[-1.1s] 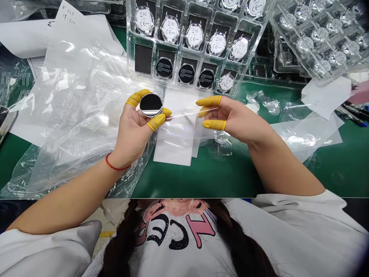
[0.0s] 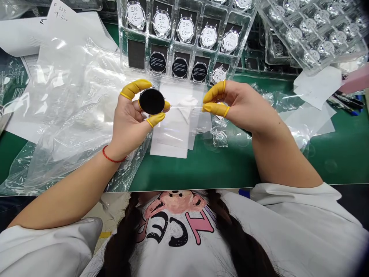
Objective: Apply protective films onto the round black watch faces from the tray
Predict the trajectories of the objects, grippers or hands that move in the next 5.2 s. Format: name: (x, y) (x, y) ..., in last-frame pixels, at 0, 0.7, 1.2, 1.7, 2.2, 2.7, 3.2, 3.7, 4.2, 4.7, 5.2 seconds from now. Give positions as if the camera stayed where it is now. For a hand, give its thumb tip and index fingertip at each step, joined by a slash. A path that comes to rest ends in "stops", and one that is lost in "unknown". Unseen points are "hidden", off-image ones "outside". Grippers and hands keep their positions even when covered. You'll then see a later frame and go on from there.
round black-faced watch: (152, 102) (176, 121) stops
white scraper with yellow edge: hidden hidden hidden hidden hidden hidden hidden (222, 106) (176, 120) (183, 106) (177, 133)
clear sheet of printed films: (186, 108) (201, 140) (201, 140) (201, 141) (201, 141) (201, 141) (201, 140) (202, 136) (191, 146) (198, 143) (193, 147)
round film with white text: (199, 107) (175, 123) (176, 123) (176, 123) (175, 124) (176, 123) (176, 123) (175, 121) (173, 126) (175, 121) (175, 123)
left hand: (167, 119)/(148, 86) (187, 138)/(178, 109) (186, 138)/(178, 110) (186, 139)/(179, 110) (186, 137)/(180, 110) (188, 137)/(180, 110) (186, 137)/(179, 110) (181, 134)/(178, 112) (183, 134)/(178, 113) (183, 135)/(179, 112) (181, 137)/(179, 113)
right hand: (202, 110)/(205, 104) (174, 115)/(183, 117) (175, 115)/(183, 117) (176, 115)/(183, 118) (176, 117)/(184, 117) (176, 116)/(183, 117) (176, 114)/(182, 116) (218, 114)/(225, 108) (178, 123)/(178, 120) (184, 112)/(180, 111) (185, 133)/(177, 133)

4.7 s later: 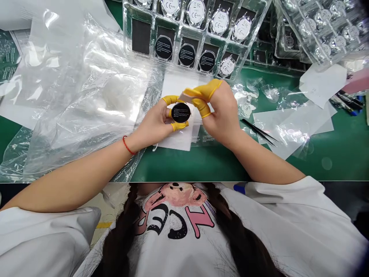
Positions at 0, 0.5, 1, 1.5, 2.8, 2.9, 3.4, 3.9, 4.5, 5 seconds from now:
round black-faced watch: (180, 112) (180, 114) (180, 114) (182, 116) (180, 113) (181, 113) (182, 114) (181, 109) (137, 38) (139, 38)
white scraper with yellow edge: (190, 96) (181, 125) (192, 117) (185, 125) (217, 97) (217, 97) hidden hidden hidden (220, 97)
clear sheet of printed films: (203, 135) (197, 140) (199, 138) hidden (208, 130) (208, 130) (208, 133) (206, 133) (203, 128) (200, 122)
round film with white text: (180, 112) (180, 114) (180, 114) (182, 116) (180, 113) (181, 113) (182, 114) (181, 109) (137, 38) (139, 38)
left hand: (188, 127)/(185, 103) (185, 129)/(184, 104) (186, 129)/(183, 105) (186, 129)/(185, 107) (186, 128)/(183, 104) (186, 128)/(184, 104) (187, 129)/(186, 105) (187, 127)/(183, 99) (182, 117)/(181, 102) (179, 111)/(181, 100)
right hand: (192, 101)/(187, 102) (191, 124)/(182, 124) (195, 122)/(189, 117) (189, 124)/(186, 123) (217, 88)/(216, 86) (216, 87)/(213, 88) (211, 89)/(208, 91) (194, 97)/(187, 98) (137, 18)/(138, 18) outside

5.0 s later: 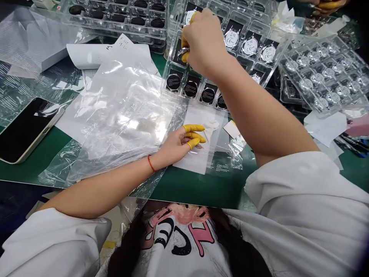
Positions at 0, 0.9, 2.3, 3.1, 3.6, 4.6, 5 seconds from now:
round black-faced watch: (185, 51) (199, 145) (198, 140) (199, 145) (199, 145) (200, 141) (196, 136)
small white wiping cloth: (215, 128) (215, 128) (215, 128) (200, 137) (197, 137) (204, 134) (203, 141)
clear sheet of printed films: (219, 151) (218, 174) (221, 163) (214, 172) (213, 173) (215, 171) (217, 167)
left hand: (202, 140)/(203, 130) (209, 159)/(208, 133) (208, 155)/(201, 131) (211, 157)/(204, 135) (213, 159)/(204, 136) (212, 155)/(202, 132) (209, 150)/(198, 128)
right hand: (189, 57)/(187, 48) (205, 144)/(202, 144) (242, 123)/(241, 120) (206, 142)/(195, 140) (202, 143)/(192, 142) (211, 138)/(201, 133) (210, 146)/(203, 143)

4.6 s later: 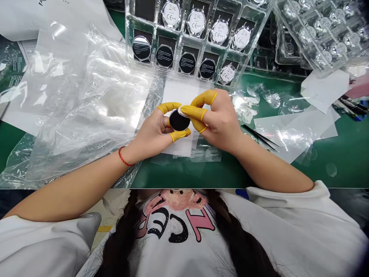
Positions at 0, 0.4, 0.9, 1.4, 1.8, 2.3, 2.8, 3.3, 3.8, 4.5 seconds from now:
round black-faced watch: (179, 120) (174, 115) (172, 111) (168, 105) (176, 111) (181, 118) (182, 118) (181, 118) stops
small white wiping cloth: (183, 112) (182, 120) (203, 92) (199, 95) stops
white scraper with yellow edge: (222, 102) (222, 102) (222, 102) hidden hidden hidden hidden hidden (220, 103) (186, 103)
clear sheet of printed films: (197, 152) (199, 148) (206, 133) (201, 123) (207, 131) (208, 137) (208, 137) (208, 138) (207, 131) (196, 140)
round film with white text: hidden hidden hidden hidden (197, 101) (181, 120) (182, 120) (182, 119) (179, 115) (179, 117)
left hand: (192, 134)/(181, 109) (188, 129)/(176, 105) (185, 127)/(171, 98) (182, 123)/(167, 90) (187, 127)/(176, 97) (191, 135)/(184, 104) (191, 135)/(185, 105) (193, 135)/(186, 105) (187, 132)/(182, 105) (188, 131)/(182, 107)
right hand: (189, 114)/(179, 110) (190, 124)/(182, 123) (204, 100)/(201, 95) (198, 116)/(196, 115) (201, 103)/(207, 106) (183, 112)/(188, 114) (183, 113)/(188, 114) (181, 111)/(187, 113) (217, 110)/(226, 95) (187, 108)/(186, 109)

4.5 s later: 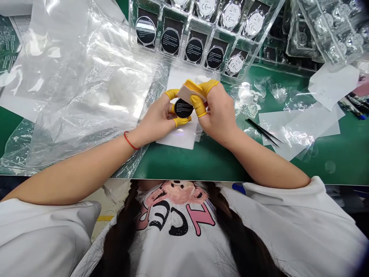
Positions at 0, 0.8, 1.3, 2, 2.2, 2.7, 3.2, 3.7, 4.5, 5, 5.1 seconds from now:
round black-faced watch: (183, 107) (185, 99) outside outside stops
round black-faced watch: outside outside outside outside outside (183, 110) (176, 108) (175, 100) (177, 112) (178, 114) (179, 109)
small white wiping cloth: (205, 85) (205, 85) (205, 85) (205, 85) (205, 85) (205, 85) (205, 85) (205, 85) (174, 107) (175, 108) (177, 116)
white scraper with yellow edge: (191, 92) (211, 91) (223, 91) stops
clear sheet of printed films: (200, 132) (213, 127) (213, 121) (211, 122) (210, 122) (210, 137) (206, 136) (212, 126) (200, 141) stops
round film with white text: (183, 107) (185, 99) outside outside stops
left hand: (192, 122)/(187, 97) (192, 119)/(184, 90) (192, 117)/(189, 98) (192, 116)/(191, 100) (181, 93)/(185, 89) (197, 119)/(191, 89) (198, 117)/(190, 100) (190, 115)/(182, 87) (191, 126)/(185, 101) (195, 127)/(186, 100) (195, 127)/(186, 99)
right hand: (192, 98)/(191, 99) (187, 89)/(183, 71) outside outside (177, 10)/outside (189, 111)/(189, 104) (190, 120)/(185, 118) (250, 98)/(250, 100) (183, 117)/(172, 114) (182, 113)/(173, 112) (183, 120)/(175, 121)

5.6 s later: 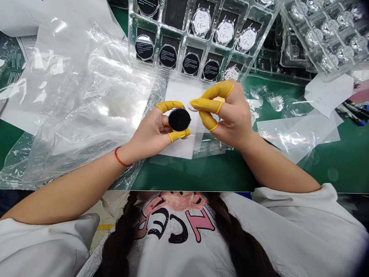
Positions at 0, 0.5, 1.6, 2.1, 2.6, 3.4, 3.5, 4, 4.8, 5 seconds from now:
round black-faced watch: (179, 119) (176, 117) (170, 108) (180, 116) (183, 119) (183, 120) (183, 120) (184, 121) (180, 118) (181, 119)
small white wiping cloth: (193, 106) (181, 124) hidden (195, 105) stops
clear sheet of printed films: (203, 145) (197, 148) (187, 128) (209, 139) (208, 144) (208, 145) (208, 145) (208, 145) (208, 142) (208, 142)
round film with white text: hidden hidden hidden (187, 113) (183, 119) (183, 120) (183, 120) (184, 121) (180, 118) (181, 119)
left hand: (192, 135)/(182, 109) (192, 132)/(178, 106) (188, 123)/(170, 93) (192, 131)/(182, 103) (194, 135)/(188, 108) (193, 136)/(188, 109) (194, 136)/(188, 109) (195, 136)/(187, 110) (188, 133)/(184, 109) (187, 134)/(184, 109)
right hand: (198, 105)/(186, 107) (189, 130)/(179, 131) (185, 121)/(185, 124) (194, 105)/(202, 112) (188, 111)/(191, 114) (188, 113)/(192, 116) (187, 113)/(191, 115) (188, 113)/(191, 114) (213, 112)/(219, 101) (213, 109)/(226, 107)

